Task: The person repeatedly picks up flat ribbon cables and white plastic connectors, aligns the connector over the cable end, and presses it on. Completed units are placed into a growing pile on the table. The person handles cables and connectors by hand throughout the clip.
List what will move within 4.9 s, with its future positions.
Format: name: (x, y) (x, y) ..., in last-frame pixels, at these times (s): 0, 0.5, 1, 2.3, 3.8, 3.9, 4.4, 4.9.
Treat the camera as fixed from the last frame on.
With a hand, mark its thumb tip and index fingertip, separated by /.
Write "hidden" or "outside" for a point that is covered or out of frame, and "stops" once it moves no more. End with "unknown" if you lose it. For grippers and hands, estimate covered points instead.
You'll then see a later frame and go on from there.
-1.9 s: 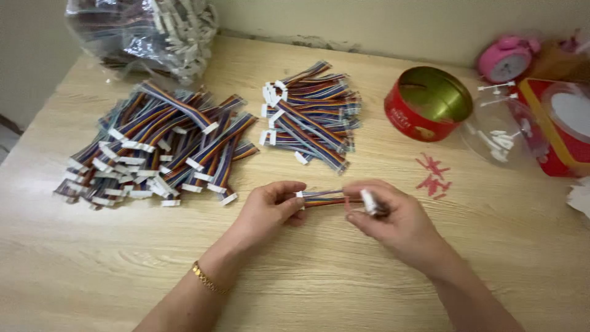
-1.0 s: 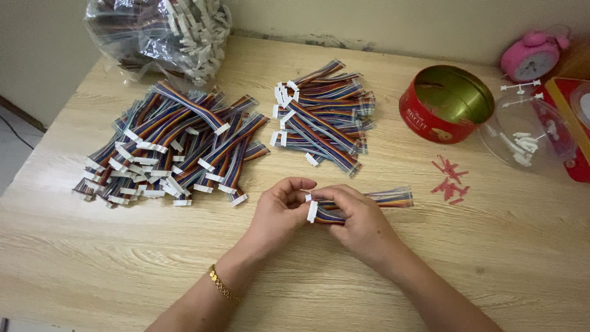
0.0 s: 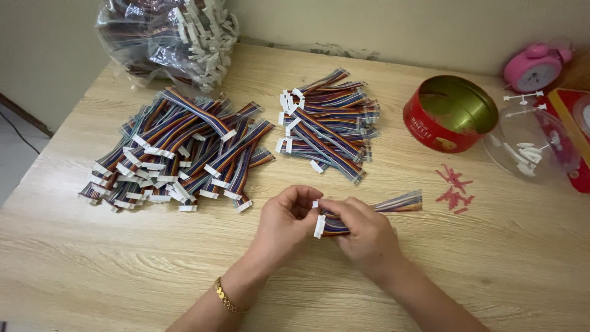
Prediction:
rainbow ribbon cable with white connector: (372, 205) (369, 213) (377, 211) (372, 209) (369, 208) (369, 208) (359, 199) (368, 201)
rainbow ribbon cable with white connector: (343, 228) (345, 238) (347, 232) (353, 234) (358, 232) (356, 233) (368, 205) (368, 212)
left hand: (319, 210)/(323, 199) (317, 211)/(311, 194) (319, 209)/(307, 185) (320, 209)/(307, 194) (315, 209)/(304, 195) (314, 206)/(302, 193) (313, 202)/(319, 192) (315, 203)/(320, 192)
right hand: (334, 231)/(326, 201) (337, 230)/(319, 203) (342, 234)/(328, 198) (341, 230)/(324, 200) (338, 228)/(321, 202) (332, 233)/(320, 202) (352, 210)/(351, 199) (352, 213)/(342, 200)

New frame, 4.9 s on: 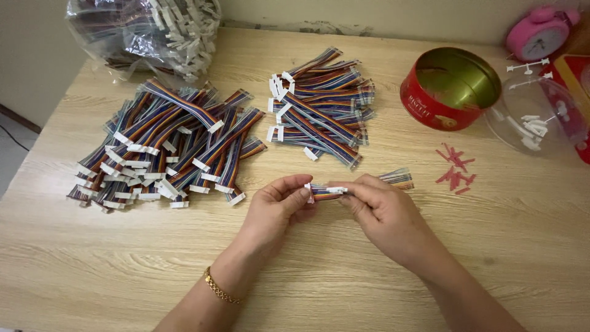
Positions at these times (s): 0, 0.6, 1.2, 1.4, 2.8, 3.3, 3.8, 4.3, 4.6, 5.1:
rainbow ribbon cable with white connector: (360, 186) (358, 195) (363, 194) (366, 193) (374, 192) (367, 195) (364, 193) (364, 194) (369, 187) (362, 192)
rainbow ribbon cable with white connector: (360, 197) (361, 207) (360, 209) (362, 209) (366, 211) (359, 216) (362, 214) (360, 214) (355, 204) (370, 202)
left hand: (306, 191)/(311, 179) (312, 196)/(317, 186) (313, 197)/(317, 190) (315, 199)/(318, 189) (322, 210)/(324, 196) (319, 212)/(321, 196) (320, 210)/(321, 189) (318, 208)/(324, 192) (315, 209)/(325, 193) (312, 200)/(320, 185)
right hand: (343, 200)/(332, 187) (327, 210)/(324, 189) (330, 212)/(322, 195) (328, 213)/(324, 195) (330, 219)/(326, 197) (326, 221)/(319, 201) (325, 219)/(318, 198) (323, 219)/(320, 196) (328, 215)/(331, 188) (346, 204)/(340, 180)

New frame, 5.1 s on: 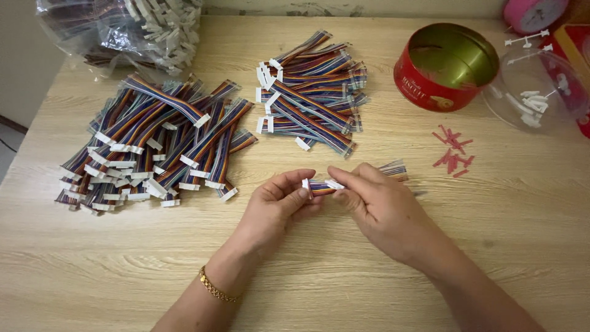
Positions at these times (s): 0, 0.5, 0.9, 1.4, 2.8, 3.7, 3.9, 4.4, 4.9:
rainbow ribbon cable with white connector: (364, 190) (376, 201) (359, 195) (376, 204) (362, 203) (368, 208) (363, 205) (361, 200) (372, 203)
left hand: (305, 190)/(313, 174) (307, 192)/(316, 176) (304, 190)/(314, 175) (309, 194)/(319, 181) (306, 189)/(313, 179) (317, 203)/(323, 190) (316, 198)/(323, 185) (304, 187)/(312, 182) (308, 190)/(315, 187)
right hand: (339, 193)/(332, 169) (331, 193)/(332, 188) (342, 188)/(327, 183) (332, 200)/(344, 200) (328, 205)/(337, 207) (329, 205)/(336, 210) (328, 203)/(334, 208) (333, 200)/(335, 204) (327, 199)/(341, 204)

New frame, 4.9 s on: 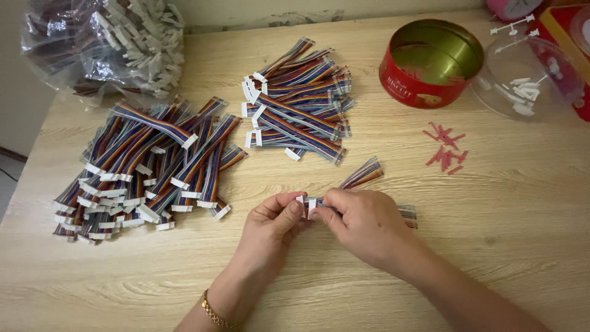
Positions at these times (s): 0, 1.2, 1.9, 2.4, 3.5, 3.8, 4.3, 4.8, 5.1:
rainbow ribbon cable with white connector: (345, 186) (340, 186) (340, 184) (342, 187) (348, 189) (349, 190) (353, 186) (358, 193) (353, 194)
rainbow ribbon cable with white connector: (360, 211) (348, 211) (343, 209) (338, 214) (339, 215) (340, 215) (338, 217) (346, 223) (344, 223)
left hand: (297, 203)/(304, 199) (289, 196)/(301, 194) (290, 193)/(299, 193) (291, 198)/(301, 197) (292, 199)/(304, 198) (294, 199)/(304, 200) (298, 207)/(304, 194) (303, 215)/(306, 202) (305, 213)/(305, 199)
right hand: (314, 211)/(329, 215) (310, 212)/(325, 216) (312, 213)/(325, 213) (313, 219)/(303, 188) (325, 223)/(299, 192) (323, 224)/(299, 194) (330, 224)/(299, 189) (321, 227)/(299, 202) (317, 225)/(298, 201)

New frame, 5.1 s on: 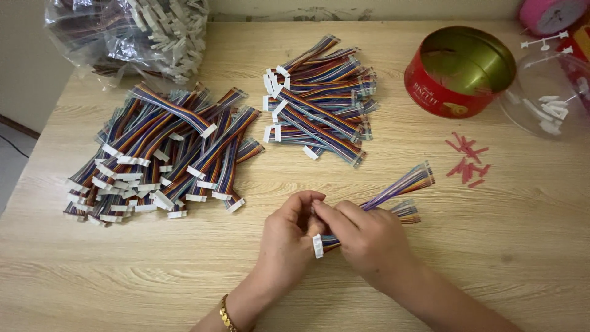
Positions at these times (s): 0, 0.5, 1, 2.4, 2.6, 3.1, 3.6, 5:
rainbow ribbon cable with white connector: (377, 199) (379, 194) (371, 196) (364, 188) (354, 201) (335, 202) (346, 216) (371, 227)
rainbow ribbon cable with white connector: (366, 229) (369, 223) (364, 223) (381, 218) (401, 178) (455, 151) (394, 218) (378, 204)
left hand: (323, 215)/(324, 200) (317, 214)/(322, 193) (316, 211)/(322, 193) (320, 213)/(327, 199) (294, 217)/(302, 199) (287, 218)/(286, 216) (282, 205)/(274, 202) (344, 199)/(350, 203)
right hand: (337, 229)/(320, 202) (347, 226)/(324, 200) (343, 230)/(318, 198) (337, 215)/(348, 218) (381, 199)/(381, 177) (431, 160)/(429, 157) (388, 223)/(391, 219) (367, 208)/(365, 218)

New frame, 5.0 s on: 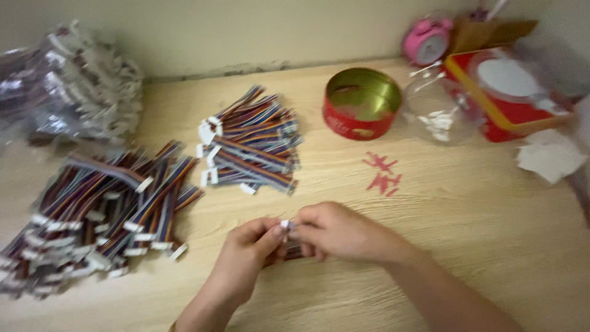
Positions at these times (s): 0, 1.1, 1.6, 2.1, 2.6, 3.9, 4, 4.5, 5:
rainbow ribbon cable with white connector: (300, 251) (278, 264) stops
rainbow ribbon cable with white connector: (304, 229) (381, 160) (375, 160) (341, 230) (353, 227) (380, 209) (365, 217) (337, 240) (308, 241)
rainbow ribbon cable with white connector: (254, 170) (254, 170) (256, 180) (245, 188) (274, 206) (293, 200) (294, 199) (293, 208) (317, 213)
rainbow ribbon cable with white connector: hidden hidden hidden (258, 218) (275, 218) stops
small red plastic clip: hidden hidden hidden hidden hidden hidden hidden (299, 208) (275, 234)
small red plastic clip: hidden hidden hidden hidden hidden hidden hidden (299, 208) (275, 234)
left hand: (278, 229)/(285, 232) (203, 153)/(199, 140) (210, 148)/(202, 144) (220, 196)/(207, 190) (221, 217)/(223, 214) (233, 219)/(242, 213) (235, 219)/(243, 213) (243, 222)/(252, 215) (252, 229)/(259, 215)
right hand: (293, 234)/(295, 243) (367, 164)/(376, 171) (355, 167)/(358, 163) (303, 220)/(291, 195) (323, 197)/(315, 187) (352, 178)/(352, 178) (344, 186)/(346, 181) (304, 221)/(297, 197) (278, 251)/(271, 219)

